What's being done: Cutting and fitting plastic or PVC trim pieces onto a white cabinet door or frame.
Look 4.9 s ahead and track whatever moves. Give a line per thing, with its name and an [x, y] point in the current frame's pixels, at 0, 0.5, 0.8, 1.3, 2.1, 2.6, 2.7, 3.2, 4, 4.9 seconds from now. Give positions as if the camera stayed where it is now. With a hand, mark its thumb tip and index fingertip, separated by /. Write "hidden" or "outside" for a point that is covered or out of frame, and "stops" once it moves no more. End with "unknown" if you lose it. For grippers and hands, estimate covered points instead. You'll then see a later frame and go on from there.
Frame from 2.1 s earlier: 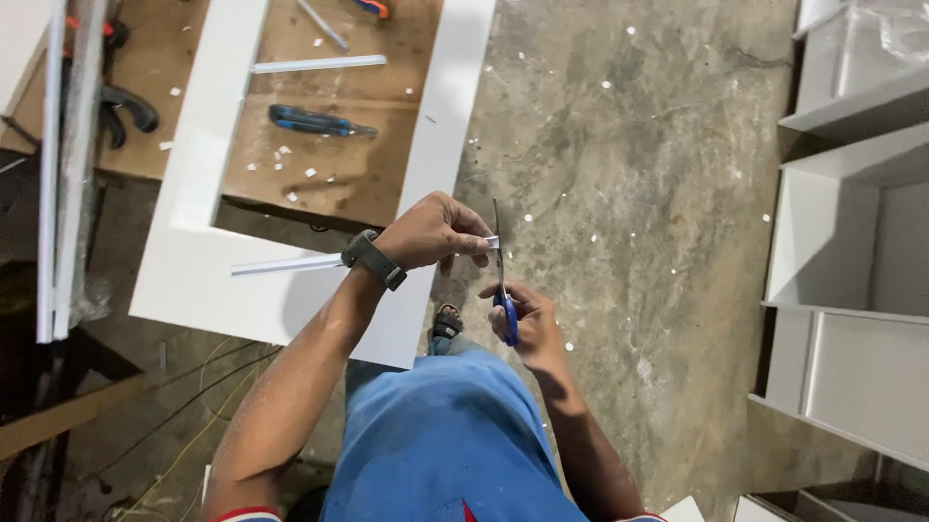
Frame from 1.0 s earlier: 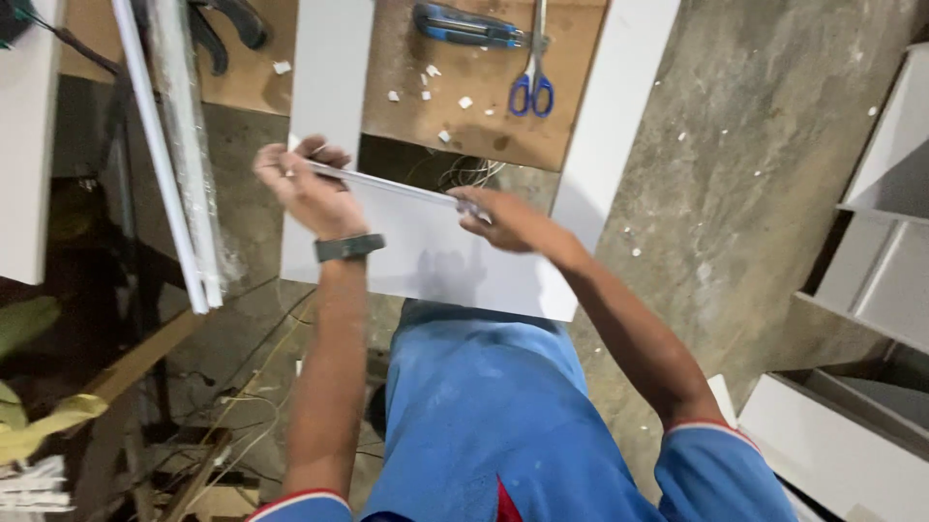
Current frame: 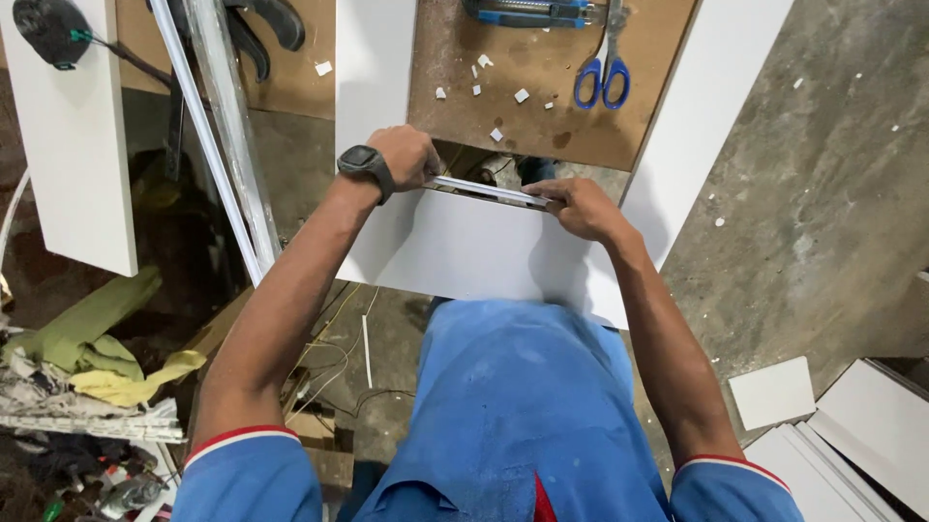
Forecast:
short white PVC trim strip: [488, 190] [487, 191] [481, 187] [477, 195] [472, 200] [498, 203] [498, 204] [491, 196] [467, 169] [519, 165]
white cabinet door frame: [486, 249] [486, 249] [486, 249] [497, 242] [503, 241] [513, 235] [512, 234] [489, 227] [369, 191] [513, 178]
left hand: [421, 175]/[432, 171] [421, 175]/[431, 171] [423, 177]/[434, 171] [396, 187]/[420, 180] [443, 206]/[459, 188] [483, 208]/[497, 195] [485, 211]/[497, 198] [482, 206]/[490, 192] [346, 216]/[336, 228] [474, 186]/[471, 148]
right hand: [559, 215]/[526, 192] [556, 213]/[523, 193] [557, 211]/[526, 196] [538, 211]/[511, 201] [511, 218]/[521, 194] [534, 227]/[549, 205] [537, 232]/[553, 203] [533, 237]/[552, 199] [374, 200]/[387, 159] [518, 209]/[528, 157]

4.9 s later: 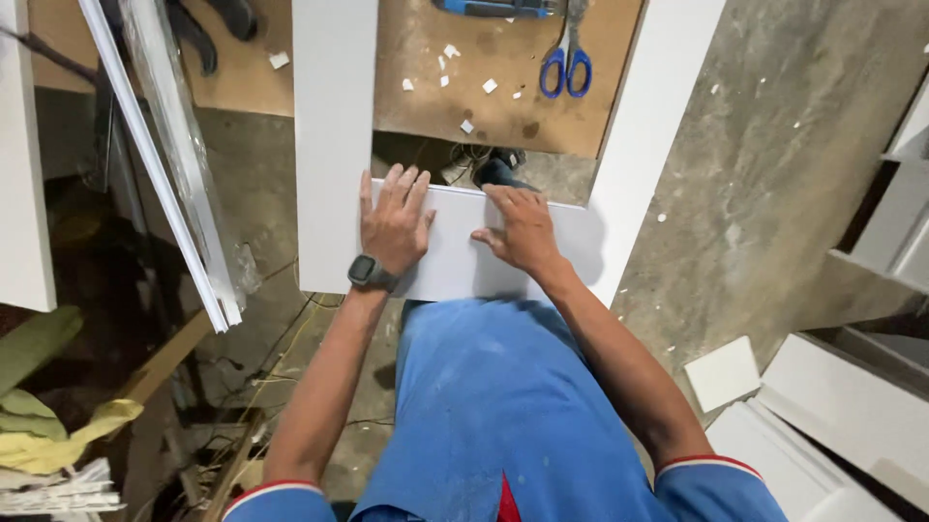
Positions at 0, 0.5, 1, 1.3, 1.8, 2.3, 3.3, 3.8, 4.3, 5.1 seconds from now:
short white PVC trim strip: [473, 191] [508, 198] [509, 203] [513, 202] [518, 192] [481, 192] [443, 195] [410, 238] hidden hidden
white cabinet door frame: [464, 248] [490, 256] [509, 257] [512, 257] [506, 247] [469, 248] [424, 250] [366, 289] [381, 290] [392, 294]
left hand: [427, 213]/[423, 175] [462, 203]/[466, 190] [505, 225]/[504, 199] [505, 218]/[509, 199] [503, 204]/[510, 184] [349, 238]/[296, 218] [312, 255]/[285, 265] [391, 212]/[398, 203] [405, 331]/[398, 330] [426, 345]/[436, 350]
right hand: [472, 235]/[482, 183] [492, 244]/[492, 189] [545, 241]/[567, 201] [546, 237]/[571, 203] [512, 230]/[527, 185] [538, 234]/[549, 192] [500, 248]/[509, 207] [531, 238]/[558, 209] [445, 250]/[442, 236] [465, 205]/[480, 209]

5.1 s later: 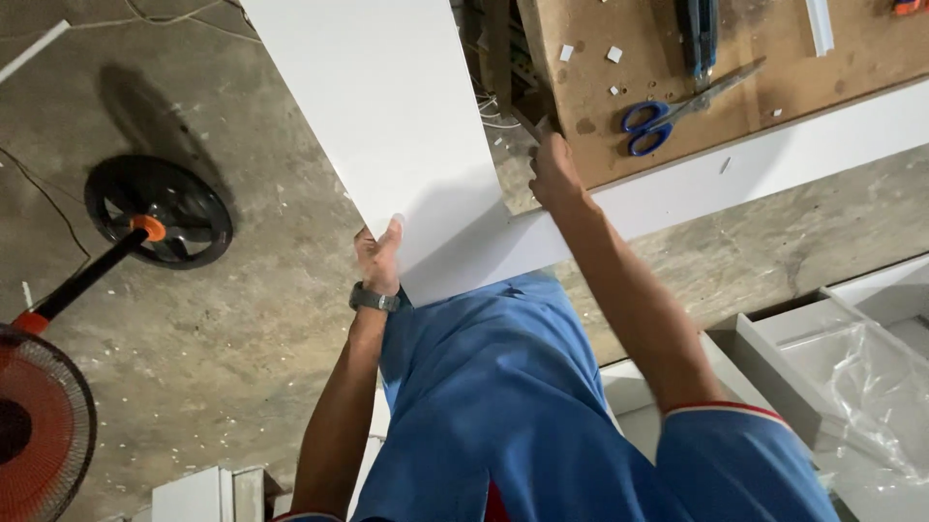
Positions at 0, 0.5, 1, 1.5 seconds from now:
white cabinet door frame: [399, 130] [402, 140] [398, 113] [397, 109]
left hand: [396, 220]/[399, 233] [401, 222]/[407, 233] [407, 225]/[408, 210] [404, 220]/[398, 198]
right hand: [547, 123]/[535, 136] [553, 105]/[535, 111] [520, 16]/[496, 34] outside

